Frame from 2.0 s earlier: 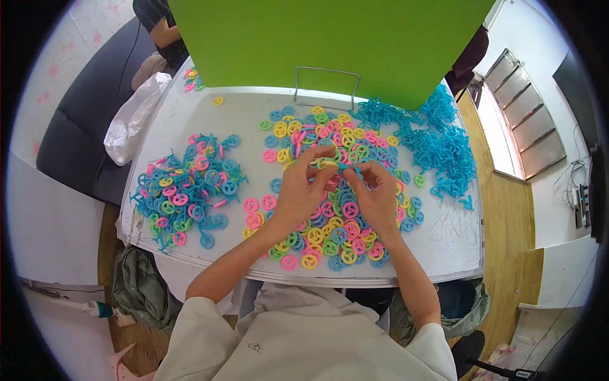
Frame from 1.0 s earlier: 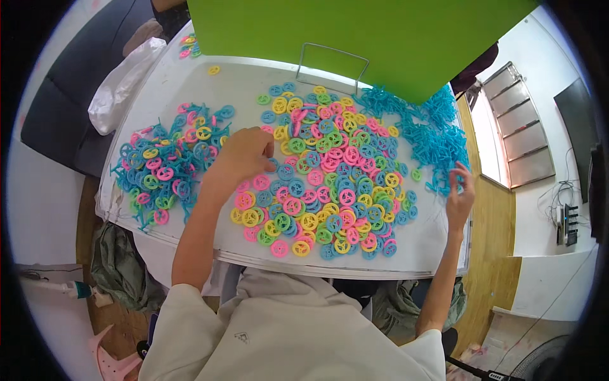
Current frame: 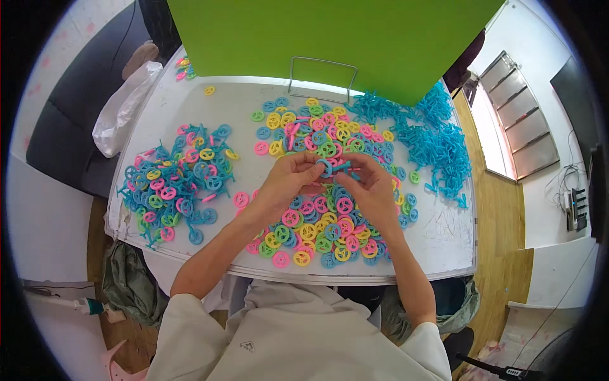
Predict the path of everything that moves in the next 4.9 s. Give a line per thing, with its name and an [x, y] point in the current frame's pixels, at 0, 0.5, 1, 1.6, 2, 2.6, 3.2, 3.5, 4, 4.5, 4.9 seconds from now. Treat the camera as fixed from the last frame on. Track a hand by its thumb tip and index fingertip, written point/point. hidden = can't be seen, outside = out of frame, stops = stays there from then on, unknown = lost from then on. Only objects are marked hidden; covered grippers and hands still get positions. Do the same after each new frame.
blue plastic wheel: [324, 169] [325, 172] [321, 169] [330, 164] [330, 162] [326, 170] [317, 157] [318, 160] [321, 160] [318, 166] [317, 165]
teal plastic toy frame: [344, 170] [346, 170] [340, 170] [346, 166] [346, 164] [332, 183] [346, 161] [342, 162] [339, 165] [339, 172] [338, 170]
left hand: [323, 164]/[326, 163] [325, 169]/[327, 166] [316, 168]/[316, 164] [323, 165]/[328, 156] [324, 162]/[328, 155] [320, 158]/[326, 155] [322, 162]/[316, 156] [322, 157]/[322, 159] [316, 155]/[318, 157] [317, 161]/[318, 159] [314, 165]/[313, 162]
right hand: [344, 171]/[340, 156] [339, 179]/[341, 164] [333, 178]/[335, 167] [341, 171]/[343, 161] [342, 166]/[344, 164] [340, 181]/[336, 161] [357, 161]/[350, 154] [352, 164]/[347, 155] [345, 169]/[348, 159] [341, 176]/[341, 167] [338, 175]/[340, 173]

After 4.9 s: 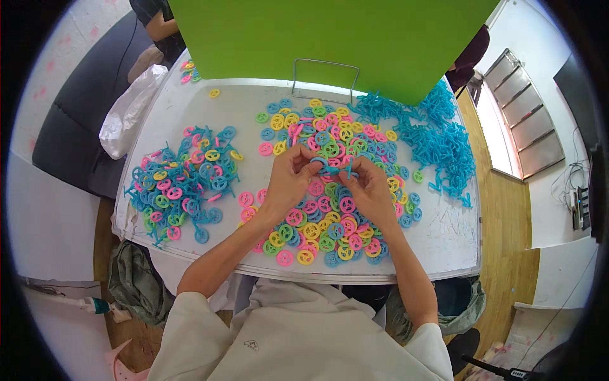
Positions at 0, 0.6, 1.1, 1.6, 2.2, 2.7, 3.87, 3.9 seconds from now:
blue plastic wheel: [320, 165] [334, 163] [337, 168] [332, 166] hidden hidden hidden hidden
teal plastic toy frame: [342, 170] [351, 160] [351, 168] [349, 165] hidden hidden hidden hidden
pink plastic wheel: [266, 150] [266, 150] [266, 150] [266, 150] [266, 150] [265, 150] [324, 167] [324, 167]
teal plastic toy frame: hidden hidden hidden hidden hidden [450, 169] [349, 169] [349, 169]
left hand: [318, 165]/[317, 161] [320, 164]/[327, 157] [323, 171]/[333, 159] [323, 164]/[330, 157] [230, 128]/[228, 125] [271, 155]/[271, 143] [327, 162]/[325, 163] [326, 162]/[325, 163]
right hand: [342, 175]/[344, 173] [346, 166]/[349, 169] [353, 166]/[350, 173] [350, 168]/[360, 174] [435, 185]/[436, 170] [457, 167]/[454, 161] [337, 174]/[338, 160] [336, 175]/[337, 161]

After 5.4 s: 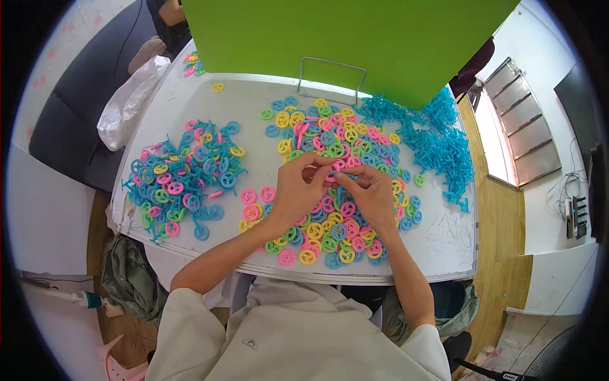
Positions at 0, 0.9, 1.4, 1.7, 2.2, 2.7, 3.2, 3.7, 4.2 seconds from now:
pink plastic wheel: [337, 166] [322, 187] [330, 169] [327, 168] [332, 168] [337, 171] [338, 165] hidden hidden
teal plastic toy frame: [353, 174] [364, 163] [353, 176] [347, 177] [352, 170] [355, 170] [356, 168] [311, 153] hidden
left hand: [329, 167]/[334, 163] [319, 186]/[320, 174] [333, 165]/[329, 166] [327, 169]/[325, 166] [331, 169]/[333, 167] [323, 168]/[339, 157] [324, 166]/[337, 155] [301, 149]/[309, 146] [232, 138]/[240, 125]
right hand: [338, 177]/[340, 172] [358, 172]/[359, 158] [355, 180]/[352, 171] [347, 182]/[346, 173] [346, 178]/[347, 173] [349, 172]/[344, 175] [345, 170]/[345, 173] [359, 183]/[360, 168] [452, 201]/[455, 193]

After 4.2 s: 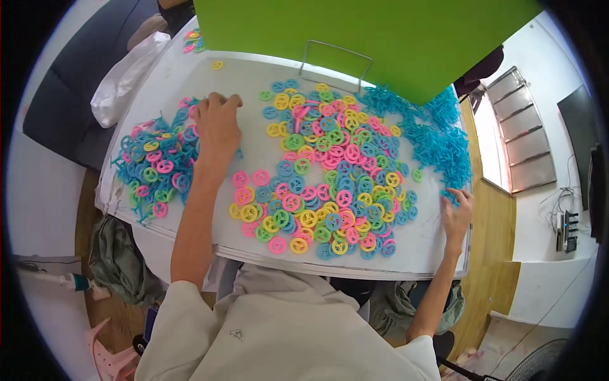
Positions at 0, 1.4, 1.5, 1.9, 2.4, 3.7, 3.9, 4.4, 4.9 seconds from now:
teal plastic toy frame: [451, 198] [365, 171] [362, 167] [356, 164] [370, 152] stops
left hand: [230, 116]/[239, 103] [348, 151]/[347, 151] [344, 151]/[344, 150] [337, 151]/[339, 149] [346, 150]/[353, 139] [342, 152]/[352, 140] stops
right hand: [448, 199]/[452, 192] [351, 171]/[363, 153] [352, 170]/[361, 155] [353, 168]/[355, 157] [365, 151]/[362, 149] [356, 159]/[358, 158] [358, 157]/[357, 157] [363, 151]/[357, 153] [358, 158]/[361, 153]

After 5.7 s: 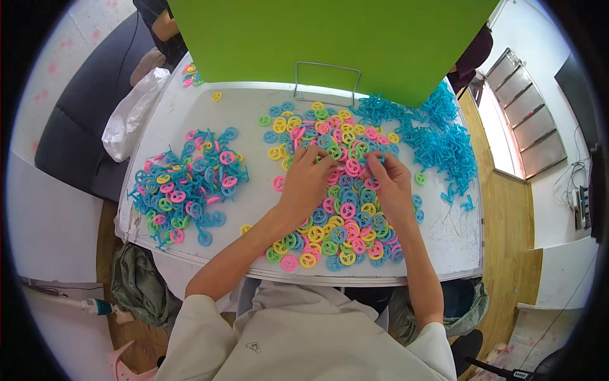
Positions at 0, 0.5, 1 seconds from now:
teal plastic toy frame: [375, 157] [363, 167] [359, 172]
right hand: [370, 160]/[365, 156] [357, 173]/[357, 161] [358, 179]/[354, 168]

